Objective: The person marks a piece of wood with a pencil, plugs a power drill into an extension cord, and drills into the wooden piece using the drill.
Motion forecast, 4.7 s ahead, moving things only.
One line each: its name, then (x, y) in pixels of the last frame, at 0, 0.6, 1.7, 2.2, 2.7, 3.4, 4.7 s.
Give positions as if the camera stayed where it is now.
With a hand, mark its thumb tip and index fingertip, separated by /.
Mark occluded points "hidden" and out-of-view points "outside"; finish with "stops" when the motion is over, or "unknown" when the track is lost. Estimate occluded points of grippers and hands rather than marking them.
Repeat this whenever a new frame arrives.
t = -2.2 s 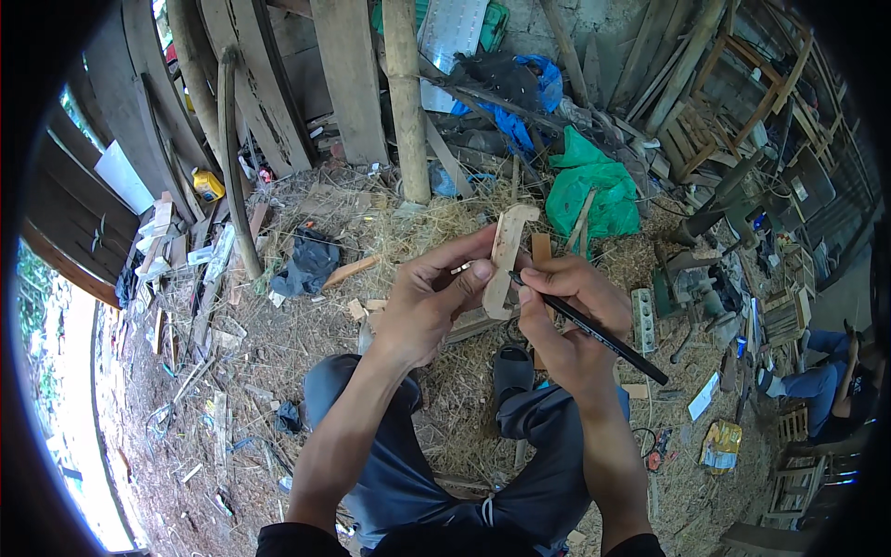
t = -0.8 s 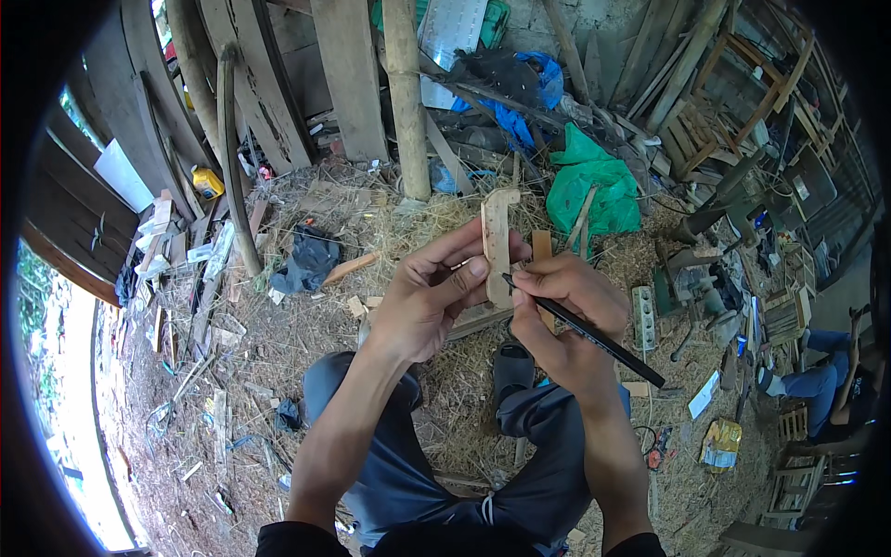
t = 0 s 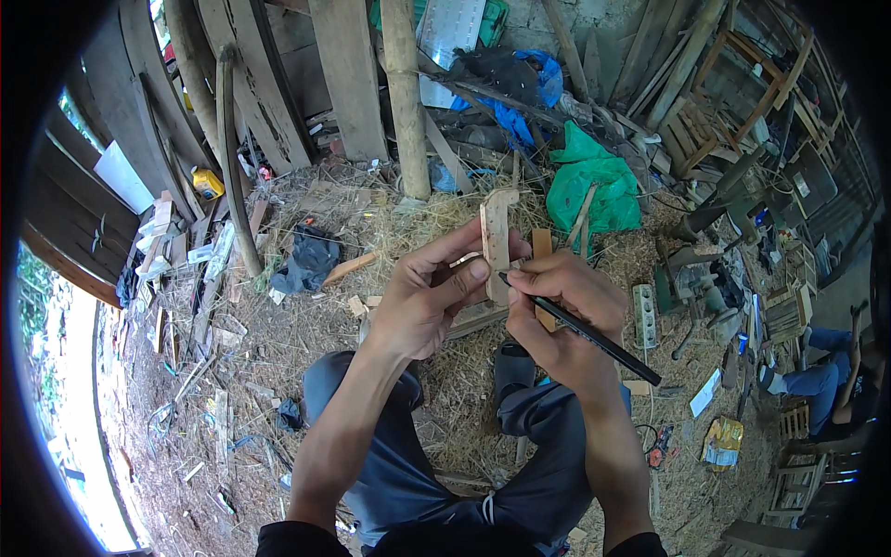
small carved wooden piece: (497, 246) (490, 237) (479, 232) (477, 233) (479, 234) (468, 227) (474, 244)
black pencil: (583, 329) (579, 330) (575, 333) (573, 330) (584, 324) (599, 317) (561, 236)
left hand: (483, 265)/(493, 212) (479, 258)/(488, 208) (465, 251)/(474, 202) (467, 249)/(474, 199) (470, 250)/(477, 201) (456, 240)/(463, 193) (463, 244)/(475, 225)

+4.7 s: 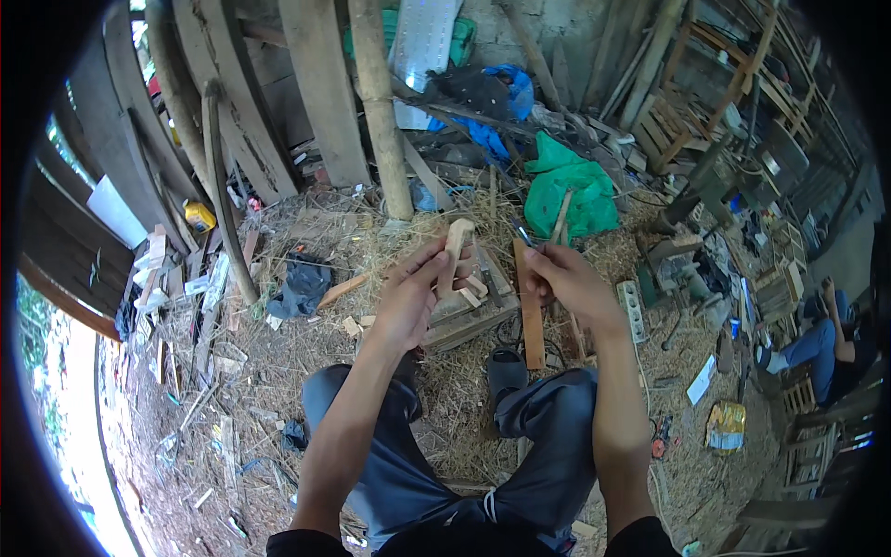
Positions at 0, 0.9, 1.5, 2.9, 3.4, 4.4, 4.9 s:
small carved wooden piece: (452, 256) (532, 351) (554, 317) (584, 301) (574, 296) stops
black pencil: (529, 242) (547, 338) (539, 348) hidden hidden hidden hidden
red power drill: hidden (590, 416) (590, 416) (590, 416) (590, 416) (590, 416) (574, 399)
black power plug with cord: hidden hidden (601, 353) (643, 311) (643, 312) (636, 313) (636, 313)
left hand: (442, 257)/(453, 240) (534, 354)/(535, 355) (553, 322)/(549, 315) (581, 304)/(586, 294) (618, 329)/(623, 326) (568, 339)/(579, 331) (572, 366)/(554, 375)
right hand: (527, 252)/(531, 274) (552, 352)/(554, 352) (584, 364)/(592, 355) (636, 321)/(639, 330) (639, 320)/(642, 323) (597, 397)/(605, 399) (563, 394)/(581, 389)

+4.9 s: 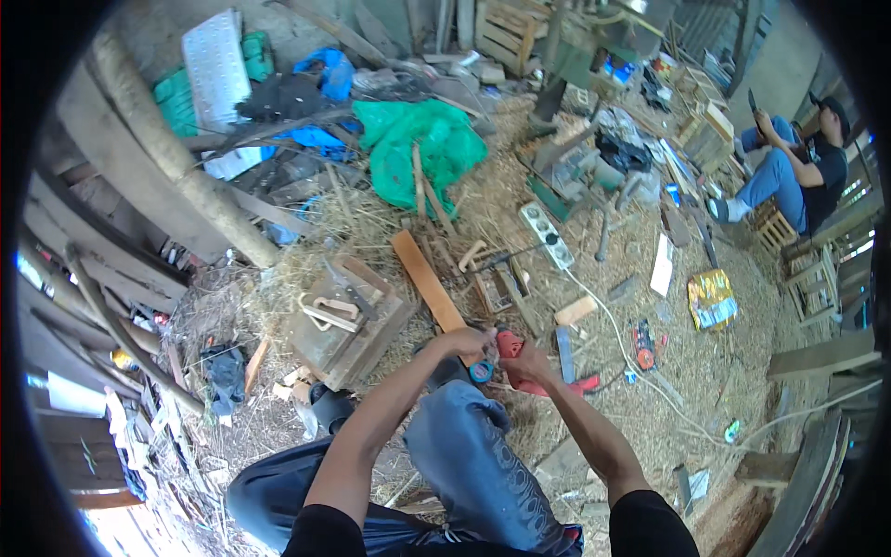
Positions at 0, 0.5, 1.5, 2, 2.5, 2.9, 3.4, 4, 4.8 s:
small carved wooden piece: (471, 255) (471, 255) (471, 255) (474, 244) (398, 245) (295, 344) (313, 347) stops
red power drill: (518, 362) (430, 267) (470, 207) (498, 189) (448, 200) (311, 299) (301, 315) stops
left hand: (497, 331)/(487, 345) (430, 209)/(437, 224) (444, 259)/(447, 262) (474, 246)/(468, 252) (386, 251)/(390, 240) (301, 349)/(299, 341) (318, 352)/(310, 341) stops
right hand: (504, 362)/(525, 344) (455, 311)/(474, 261) (478, 224)/(496, 239) (502, 220)/(506, 226) (456, 225)/(469, 244) (355, 311)/(364, 315) (336, 327)/(345, 326) stops

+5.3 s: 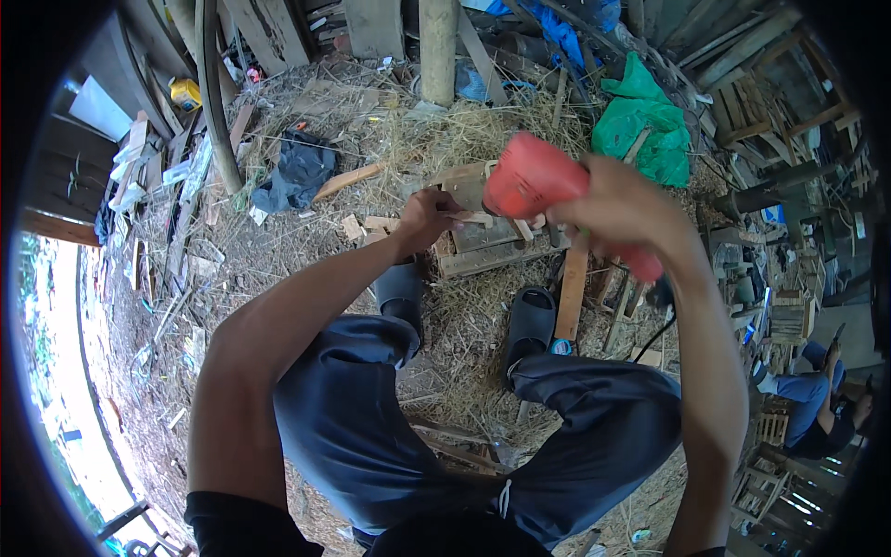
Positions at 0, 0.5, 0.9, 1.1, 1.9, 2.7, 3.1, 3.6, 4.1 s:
right hand: (562, 214)/(579, 221) (553, 207)/(561, 206) (560, 213)/(568, 217) (569, 213)/(574, 222) (554, 218)/(563, 212) (559, 217)/(566, 214) (555, 216)/(567, 217) stops

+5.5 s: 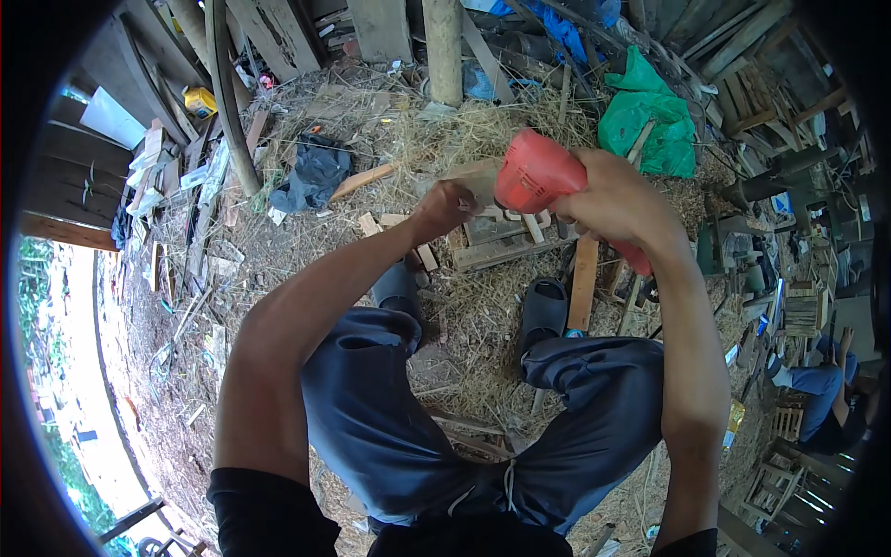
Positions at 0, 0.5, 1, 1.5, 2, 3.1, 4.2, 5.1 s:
right hand: (574, 208)/(569, 185) (563, 204)/(570, 188) (567, 208)/(566, 189) (564, 209)/(563, 187) (565, 200)/(564, 198) (565, 204)/(567, 205) (556, 204)/(568, 203) (564, 202)/(565, 205)

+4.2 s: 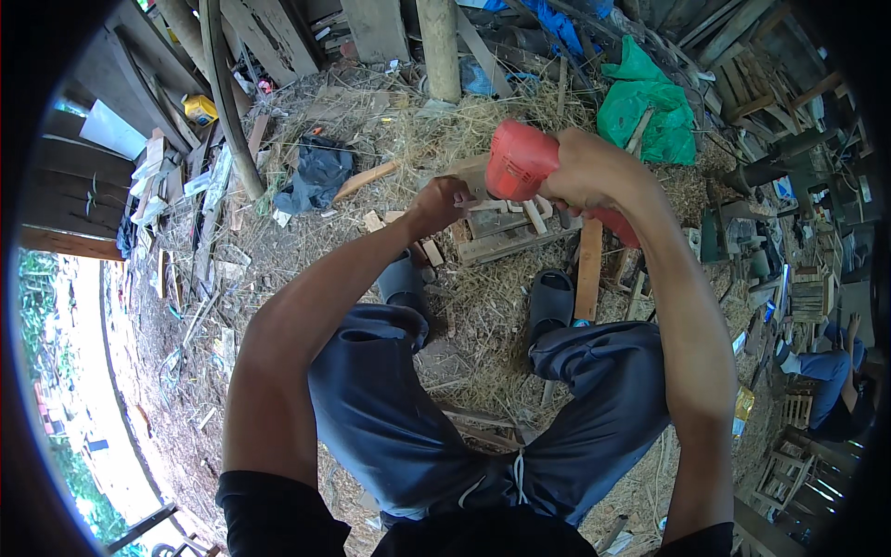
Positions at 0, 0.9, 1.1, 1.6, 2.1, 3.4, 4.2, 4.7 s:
right hand: (554, 193)/(566, 192) (562, 190)/(563, 194) (544, 191)/(563, 188) (553, 192)/(559, 188) (553, 189)/(555, 184) (555, 197)/(558, 177) (559, 186)/(557, 171) (554, 188)/(560, 170)

